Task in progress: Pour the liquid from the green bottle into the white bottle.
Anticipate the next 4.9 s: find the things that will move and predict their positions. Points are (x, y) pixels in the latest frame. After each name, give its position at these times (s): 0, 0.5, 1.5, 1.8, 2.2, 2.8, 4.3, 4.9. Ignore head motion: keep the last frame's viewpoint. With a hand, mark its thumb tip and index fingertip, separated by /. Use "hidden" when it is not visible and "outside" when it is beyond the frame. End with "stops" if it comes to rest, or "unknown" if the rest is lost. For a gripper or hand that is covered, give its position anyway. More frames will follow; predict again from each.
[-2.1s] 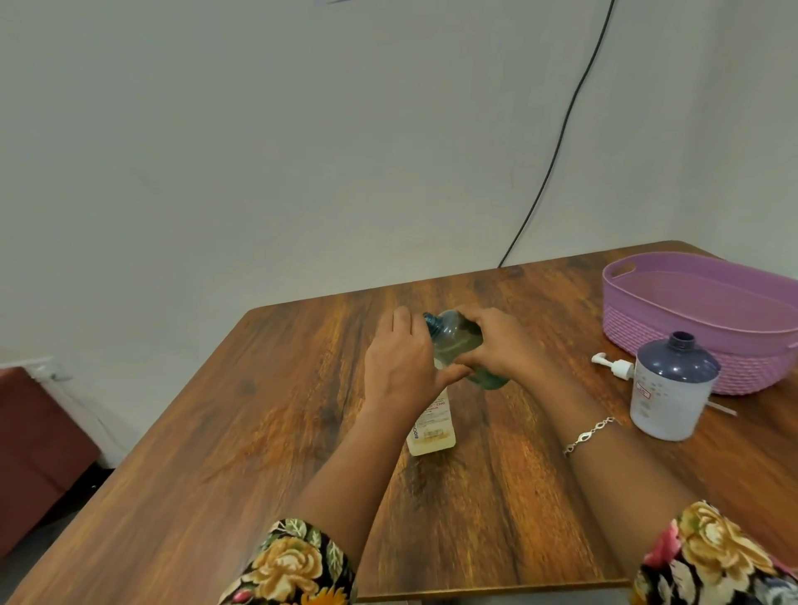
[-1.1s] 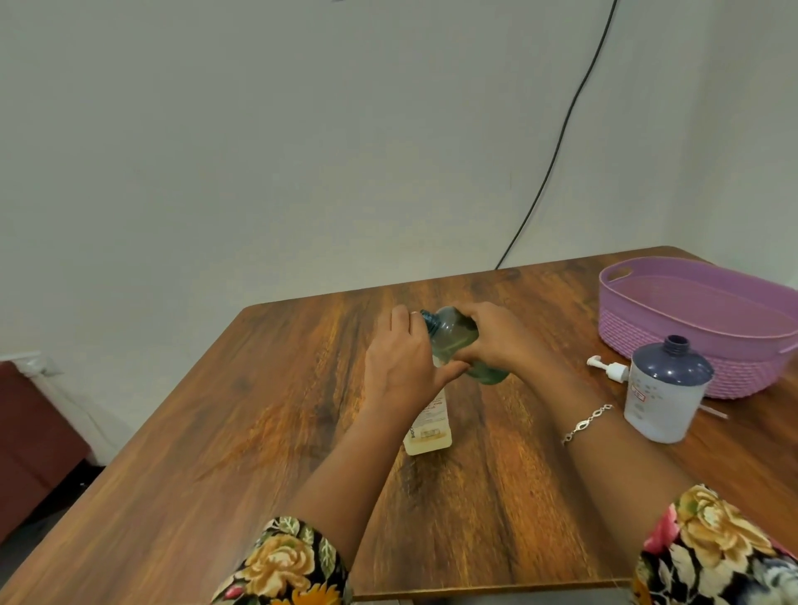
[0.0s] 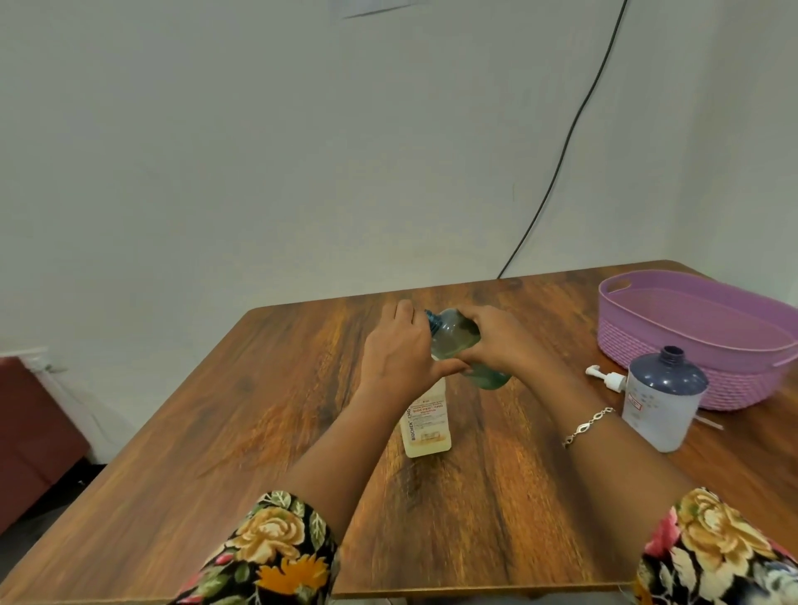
left hand: (472, 356)/(422, 313) (471, 358)/(419, 316) (471, 366)/(417, 329) (475, 362)/(420, 322) (474, 370)/(417, 339) (472, 360)/(416, 321) (470, 365)/(417, 325) (466, 370)/(420, 308)

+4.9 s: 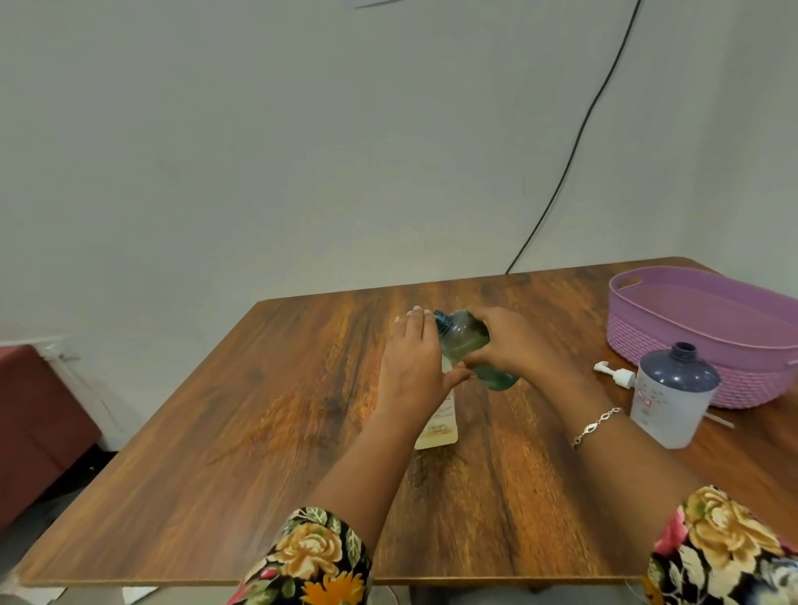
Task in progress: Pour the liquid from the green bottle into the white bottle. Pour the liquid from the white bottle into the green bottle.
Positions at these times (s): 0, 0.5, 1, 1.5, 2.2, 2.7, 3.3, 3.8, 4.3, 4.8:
green translucent bottle: (476, 349) (478, 348) (477, 348) (476, 349) (476, 345) (475, 349) (479, 356) (430, 376) (370, 397) (373, 401)
white pump bottle with yellowish liquid: (439, 409) (449, 415) (431, 395) (425, 406) (417, 417) (435, 403) (435, 403) (435, 403) (401, 414) (400, 411)
left hand: (475, 363)/(429, 300) (480, 361)/(427, 302) (461, 366)/(432, 295) (456, 388)/(430, 303) (454, 374)/(436, 305) (450, 375)/(431, 297) (496, 372)/(430, 309) (451, 392)/(412, 338) (395, 407)/(345, 360) (401, 413)/(349, 366)
right hand: (456, 363)/(459, 312) (458, 364)/(460, 311) (454, 362)/(458, 310) (456, 363)/(456, 313) (454, 359)/(457, 308) (452, 362)/(460, 311) (463, 363)/(479, 316) (427, 368)/(436, 330) (411, 337)/(428, 309) (413, 339)/(428, 318)

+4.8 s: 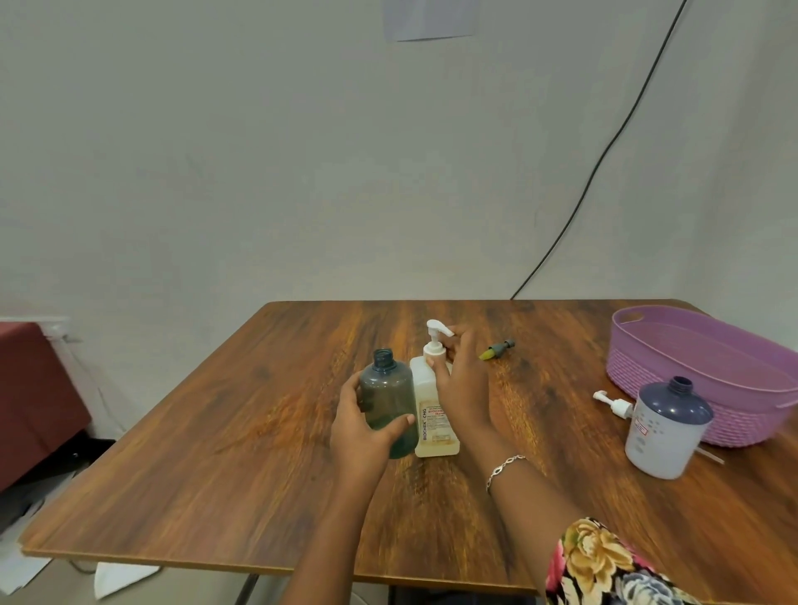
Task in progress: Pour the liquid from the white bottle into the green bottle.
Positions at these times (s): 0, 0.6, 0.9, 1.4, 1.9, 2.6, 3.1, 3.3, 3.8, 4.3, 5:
green translucent bottle: (388, 404) (387, 403) (386, 406) (394, 407) (400, 403) (406, 375) stops
white pump bottle with yellowish liquid: (435, 404) (432, 405) (431, 402) (443, 399) (445, 394) (449, 387) (456, 392) (456, 397) (449, 401) (453, 397) (451, 395)
left hand: (413, 417)/(368, 369) (411, 418)/(371, 368) (410, 420)/(368, 369) (418, 421)/(378, 372) (423, 415)/(388, 367) (425, 392)/(400, 341) (426, 386)/(404, 331) (424, 389)/(405, 332) (422, 389)/(402, 332) (420, 384)/(403, 325) (421, 391)/(405, 332)
right hand: (429, 350)/(445, 331) (427, 356)/(435, 330) (428, 361)/(441, 323) (440, 338)/(456, 313) (449, 326)/(449, 314) (458, 317)/(443, 318) (454, 321)/(439, 316) (455, 334)/(440, 326) (457, 331)/(442, 323) (457, 323)/(444, 318) (463, 339)/(447, 339)

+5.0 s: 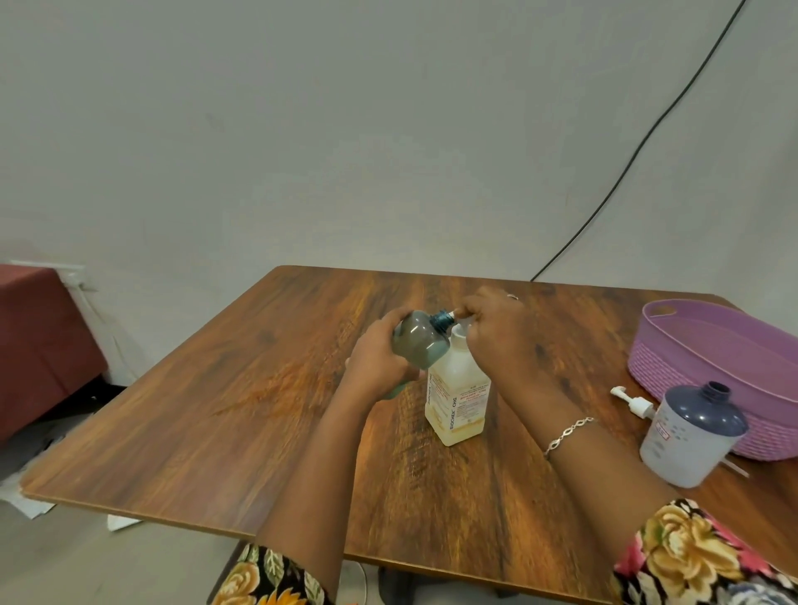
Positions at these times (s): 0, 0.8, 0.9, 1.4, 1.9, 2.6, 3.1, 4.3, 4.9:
right hand: (477, 320)/(459, 319) (475, 322)/(460, 325) (475, 320)/(460, 322) (476, 317)/(459, 318) (482, 303)/(461, 305) (479, 318)/(462, 324) (476, 324)/(460, 325) (479, 315)/(458, 305) (477, 324)/(458, 318)

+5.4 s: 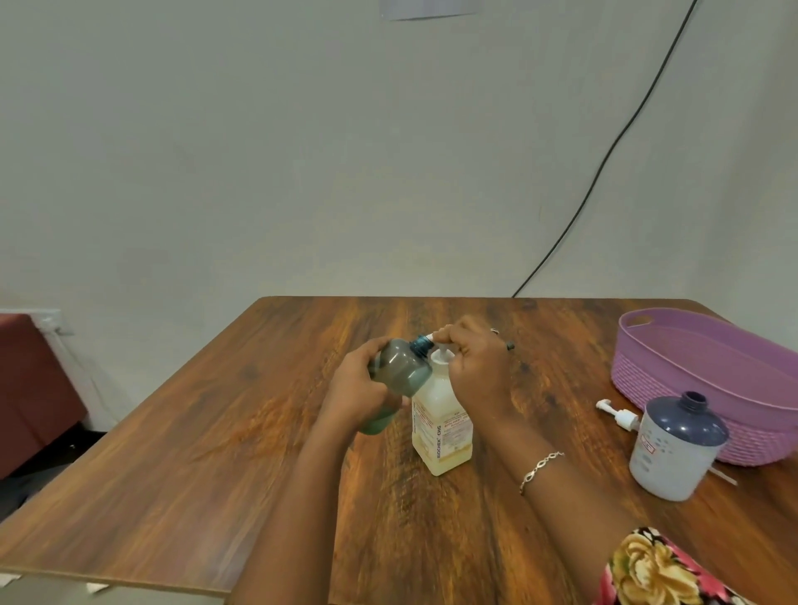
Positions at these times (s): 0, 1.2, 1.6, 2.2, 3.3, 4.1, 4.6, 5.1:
right hand: (453, 341)/(434, 338) (452, 343)/(437, 349) (454, 344)/(439, 349) (460, 339)/(437, 335) (457, 336)/(436, 332) (462, 328)/(438, 328) (455, 327)/(435, 332) (458, 333)/(439, 337)

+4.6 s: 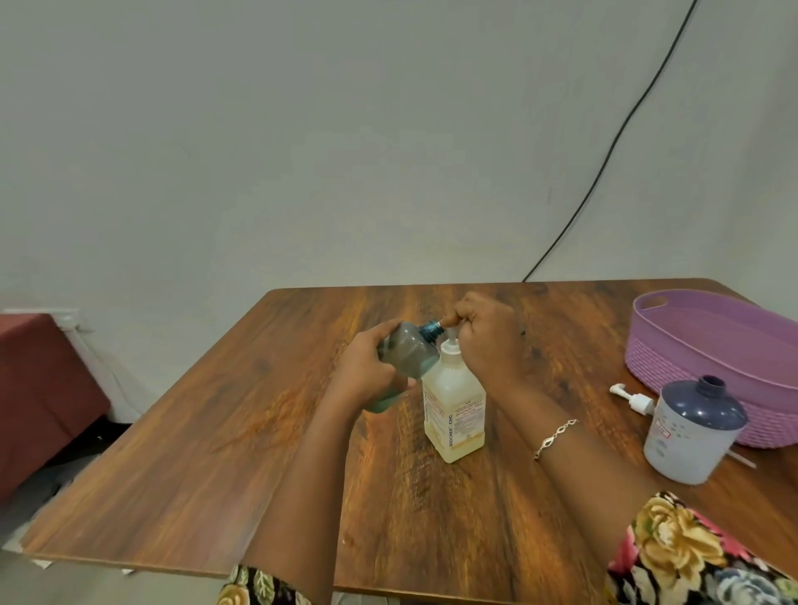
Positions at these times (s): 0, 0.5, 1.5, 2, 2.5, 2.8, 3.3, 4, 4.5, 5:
right hand: (465, 318)/(445, 324) (468, 324)/(449, 328) (464, 339)/(448, 343) (464, 346)/(449, 350) (461, 339)/(446, 341) (461, 323)/(443, 321) (461, 331)/(444, 326) (460, 331)/(445, 324) (464, 327)/(443, 322) (463, 325)/(443, 317)

